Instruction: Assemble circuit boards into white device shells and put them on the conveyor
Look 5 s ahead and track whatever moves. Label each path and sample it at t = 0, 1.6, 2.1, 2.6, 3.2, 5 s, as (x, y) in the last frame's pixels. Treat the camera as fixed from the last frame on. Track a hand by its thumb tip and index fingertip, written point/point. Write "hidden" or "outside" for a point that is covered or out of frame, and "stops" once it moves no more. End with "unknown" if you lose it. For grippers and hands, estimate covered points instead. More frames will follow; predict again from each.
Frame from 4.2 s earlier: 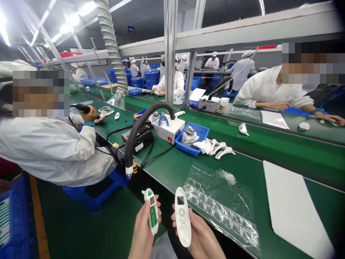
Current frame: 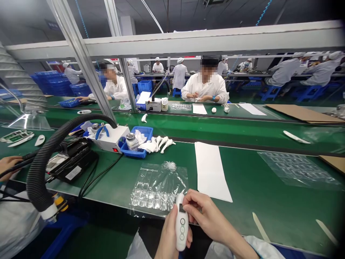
white device shell with green circuit board: (181, 223) (182, 218) (206, 128) (175, 123) stops
white front cover with buttons: (182, 224) (189, 216) (206, 126) hidden hidden hidden
white device shell with green circuit board: hidden hidden (161, 142) (177, 147) (172, 161) hidden
right hand: (184, 204)/(186, 214) (186, 200)/(181, 204) (206, 128)/(205, 128) (180, 145)/(180, 142) (176, 155)/(177, 158) (203, 139)/(199, 139)

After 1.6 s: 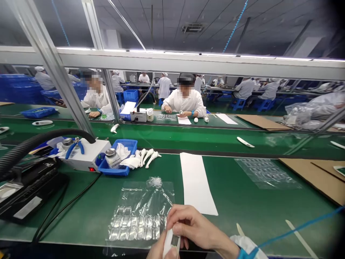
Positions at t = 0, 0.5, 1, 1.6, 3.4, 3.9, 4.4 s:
white device shell with green circuit board: (170, 245) (190, 138) (161, 134) stops
white front cover with buttons: (175, 246) (190, 137) hidden hidden hidden hidden hidden
white device shell with green circuit board: hidden (146, 156) (163, 161) (157, 178) hidden hidden outside
white front cover with buttons: hidden hidden hidden hidden (180, 156) (155, 190) outside
right hand: (172, 226)/(167, 231) (190, 139)/(189, 138) (165, 158)/(165, 155) (161, 172)/(162, 175) (188, 150)/(185, 151) (132, 206)/(131, 212) (124, 214)/(126, 222)

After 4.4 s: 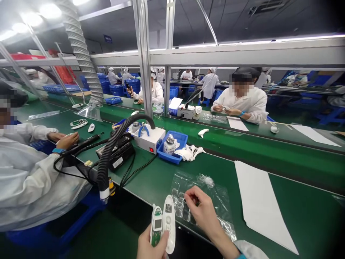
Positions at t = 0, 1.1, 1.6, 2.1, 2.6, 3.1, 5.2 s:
white device shell with green circuit board: (157, 226) (163, 232) (148, 241) (106, 240) (101, 226) (106, 222) hidden
white front cover with buttons: (169, 223) (176, 231) (160, 235) (125, 226) (112, 215) (128, 225) hidden
small clear display lens: (185, 198) (176, 212) hidden hidden hidden hidden hidden
left hand: (172, 226)/(168, 229) (177, 235)/(172, 239) (160, 241)/(156, 248) (112, 234)/(121, 235) (93, 216)/(109, 221) (99, 211)/(113, 212) unknown
right hand: (186, 195)/(186, 202) (178, 211)/(184, 216) (157, 219)/(166, 214) (119, 220)/(121, 230) (113, 201)/(110, 216) (130, 208)/(123, 222) (252, 236)/(242, 229)

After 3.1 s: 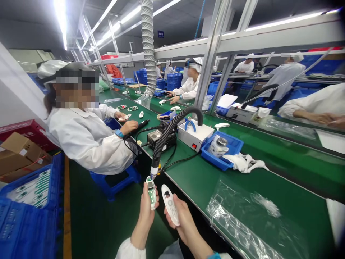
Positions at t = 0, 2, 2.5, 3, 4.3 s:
white device shell with green circuit board: (151, 194) hidden hidden hidden outside
white front cover with buttons: (170, 205) hidden hidden hidden outside
right hand: (174, 192)/(165, 200) outside outside outside outside

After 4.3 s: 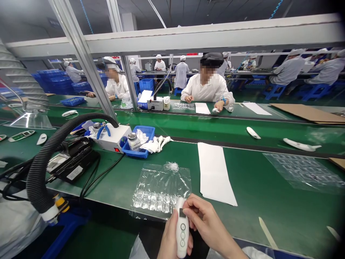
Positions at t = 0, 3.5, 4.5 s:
white device shell with green circuit board: (182, 227) (179, 118) (179, 118)
left hand: (175, 208)/(190, 227) (201, 184)/(197, 178) unknown
right hand: (184, 207)/(185, 217) (209, 182)/(208, 186) (185, 183)/(188, 193)

